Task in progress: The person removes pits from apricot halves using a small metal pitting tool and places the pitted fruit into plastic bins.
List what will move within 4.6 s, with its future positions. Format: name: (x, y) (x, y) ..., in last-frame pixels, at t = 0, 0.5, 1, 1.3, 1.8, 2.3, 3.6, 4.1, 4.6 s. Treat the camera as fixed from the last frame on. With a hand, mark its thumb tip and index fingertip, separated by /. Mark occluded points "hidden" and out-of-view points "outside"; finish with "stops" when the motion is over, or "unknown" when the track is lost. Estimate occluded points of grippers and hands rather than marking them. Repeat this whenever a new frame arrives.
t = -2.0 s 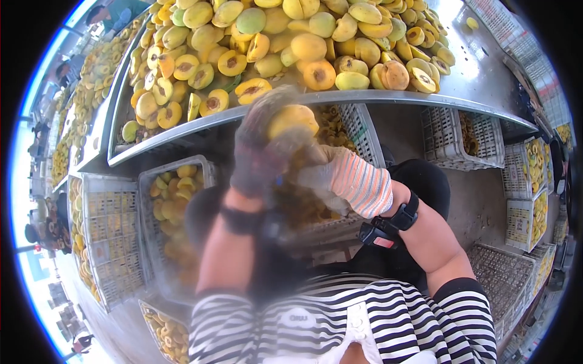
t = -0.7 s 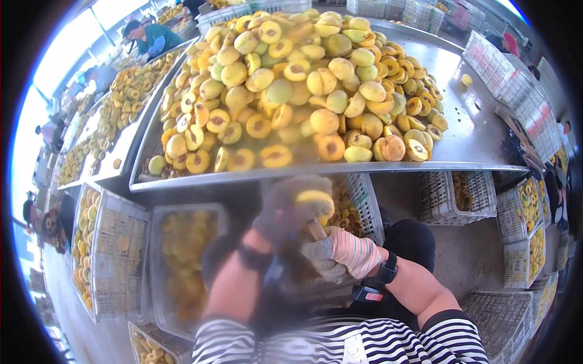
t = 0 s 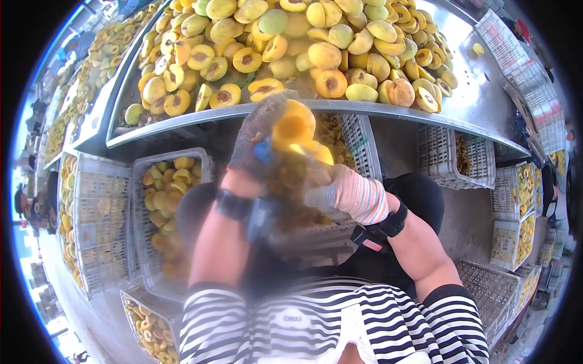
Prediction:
small metal pitting tool: (308, 159) (316, 174) (302, 189) (307, 202) (343, 185) (344, 123) (313, 140) (308, 149) (305, 148)
yellow apricot half: (292, 126) (129, 238) hidden hidden hidden hidden hidden hidden hidden
yellow apricot half: (266, 89) (266, 89) (266, 89) (266, 89) (267, 89) (283, 93) (298, 121) (300, 125) (307, 127)
left hand: (289, 116)/(296, 102) (112, 247)/(111, 231) (184, 260)/(179, 250) (266, 234)/(253, 201) (283, 99)/(274, 81) (295, 86)/(288, 70) (285, 117)/(283, 93) (286, 112)/(293, 100) (307, 123)/(303, 102)
right hand: (306, 199)/(309, 201) (320, 196)/(323, 184) (308, 212)/(307, 199) (311, 222)/(322, 208) (351, 196)/(348, 185) (338, 148)/(341, 132) (325, 172)/(317, 158) (300, 178)/(286, 164) (298, 185)/(287, 175)

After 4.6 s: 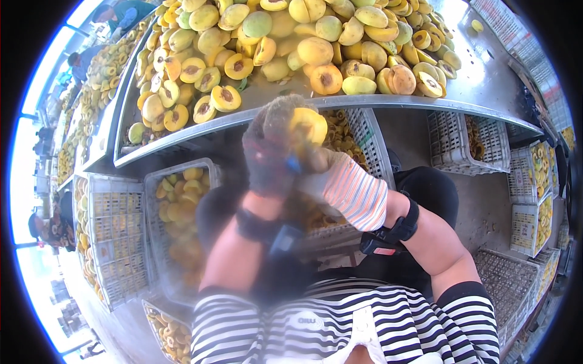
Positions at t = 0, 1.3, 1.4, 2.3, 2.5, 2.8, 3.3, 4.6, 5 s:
small metal pitting tool: (305, 150) (313, 177) (315, 176) (335, 172) (338, 124) (327, 114) (323, 106) (323, 134) (306, 143)
yellow apricot half: (307, 127) (258, 133) (248, 138) hidden hidden hidden hidden hidden hidden
yellow apricot half: (225, 98) (225, 98) (225, 98) (226, 101) (256, 98) (293, 141) (293, 133) (288, 123) (290, 126)
left hand: (303, 125)/(296, 104) (247, 153)/(226, 116) (231, 161)/(209, 128) (229, 96)/(213, 80) (263, 108)/(250, 77) (301, 151)/(299, 111) (283, 144)/(262, 113) (297, 146)/(291, 114) (277, 118)/(283, 106)
right hand: (301, 190)/(289, 180) (323, 207)/(324, 206) (323, 204)/(326, 201) (338, 186)/(346, 173) (329, 153)/(333, 136) (309, 149)/(300, 126) (300, 140)/(297, 132) (330, 148)/(327, 141) (314, 168)/(304, 158)

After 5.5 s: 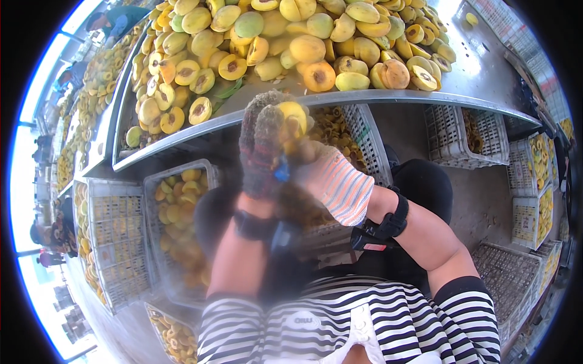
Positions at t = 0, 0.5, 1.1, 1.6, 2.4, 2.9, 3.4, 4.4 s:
small metal pitting tool: (302, 147) (296, 155) (291, 168) (304, 177) (320, 109) (318, 120) (300, 145) (300, 169)
yellow apricot half: (291, 122) (290, 128) (298, 145) (172, 201) hidden hidden hidden hidden
yellow apricot half: (200, 111) (200, 111) (200, 111) (200, 111) (250, 104) (285, 112) (290, 123) (306, 145)
left hand: (267, 117)/(277, 103) (284, 120)/(283, 99) (296, 149)/(287, 117) (157, 193)/(151, 172) (246, 121)/(251, 98) (267, 127)/(272, 100) (277, 112)/(283, 99) (301, 146)/(303, 126)
right hand: (293, 177)/(281, 165) (284, 172)/(289, 186) (293, 213)/(290, 203) (311, 218)/(320, 208) (308, 129)/(309, 132) (301, 142)/(298, 124) (295, 176)/(283, 160) (303, 210)/(299, 208)

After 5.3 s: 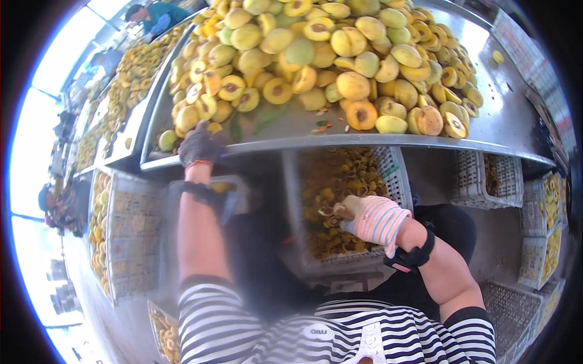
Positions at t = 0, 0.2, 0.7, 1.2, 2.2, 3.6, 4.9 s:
small metal pitting tool: (337, 211) (334, 197) (366, 149) (343, 166) (333, 173) (340, 202) (367, 166)
yellow apricot half: (212, 130) (219, 127) (336, 168) (332, 145) (329, 160) (268, 170) hidden
orange apricot half: (361, 115) (361, 115) (361, 115) (361, 115) (361, 115) (361, 115) (367, 153)
left hand: (223, 134)/(206, 126) (221, 133)/(213, 125) (324, 180)/(318, 133) (318, 141)/(326, 124) (309, 145)/(318, 131) (290, 167)/(292, 143) (359, 143)/(364, 125)
right hand: (343, 224)/(348, 209) (334, 214)/(343, 200) (348, 175)/(341, 155) (339, 189)/(327, 179) (342, 222)/(333, 191) (348, 236)/(349, 230) (355, 193)/(353, 178)

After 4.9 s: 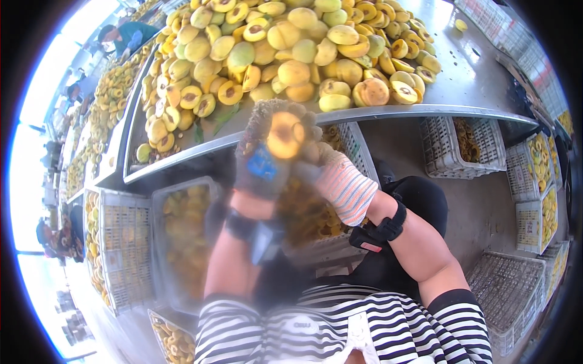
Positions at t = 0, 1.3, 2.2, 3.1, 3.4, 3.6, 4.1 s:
small metal pitting tool: (307, 149) (280, 175) (326, 206) (305, 155) (303, 156) (303, 155) (301, 182)
orange apricot half: (285, 135) (284, 158) hidden hidden hidden hidden hidden
pale yellow-green apricot half: (334, 103) (334, 103) (334, 103) (287, 139) (281, 145) (279, 150) hidden
left hand: (279, 128)/(284, 111) (262, 146)/(282, 135) (326, 107)/(304, 91) (272, 158)/(264, 132) (270, 142)/(270, 124) (264, 140)/(268, 125) (283, 157)/(281, 148)
right hand: (300, 176)/(294, 162) (278, 196)/(275, 200) (347, 213)/(347, 211) (307, 175)/(305, 167) (318, 175)/(318, 164) (320, 173)/(321, 163) (293, 196)/(280, 183)

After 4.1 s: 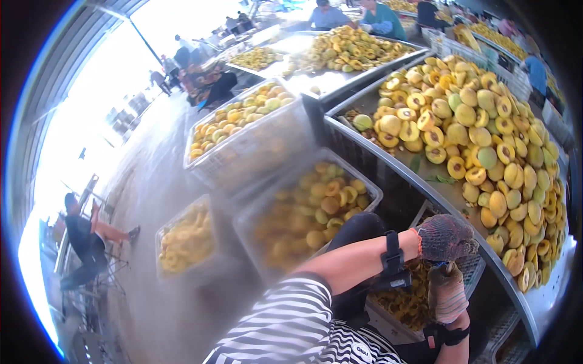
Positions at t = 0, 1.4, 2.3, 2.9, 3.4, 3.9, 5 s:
small metal pitting tool: (448, 268) (455, 277) (499, 178) (466, 169) (476, 196) (485, 232) (450, 246)
green-skinned apricot half: (487, 157) (487, 157) (487, 157) (445, 180) (463, 212) (467, 225) (446, 236)
left hand: (468, 247)/(468, 240) (478, 258)/(481, 258) (436, 171)/(440, 167) (432, 170)/(437, 166) (462, 195)/(467, 178) (475, 217)/(481, 204) (470, 222)/(477, 216)
right hand: (436, 270)/(438, 255) (438, 293)/(446, 277) (492, 187)/(497, 181) (465, 178)/(475, 169) (490, 196)/(473, 194) (474, 236)/(485, 233) (439, 257)/(446, 257)

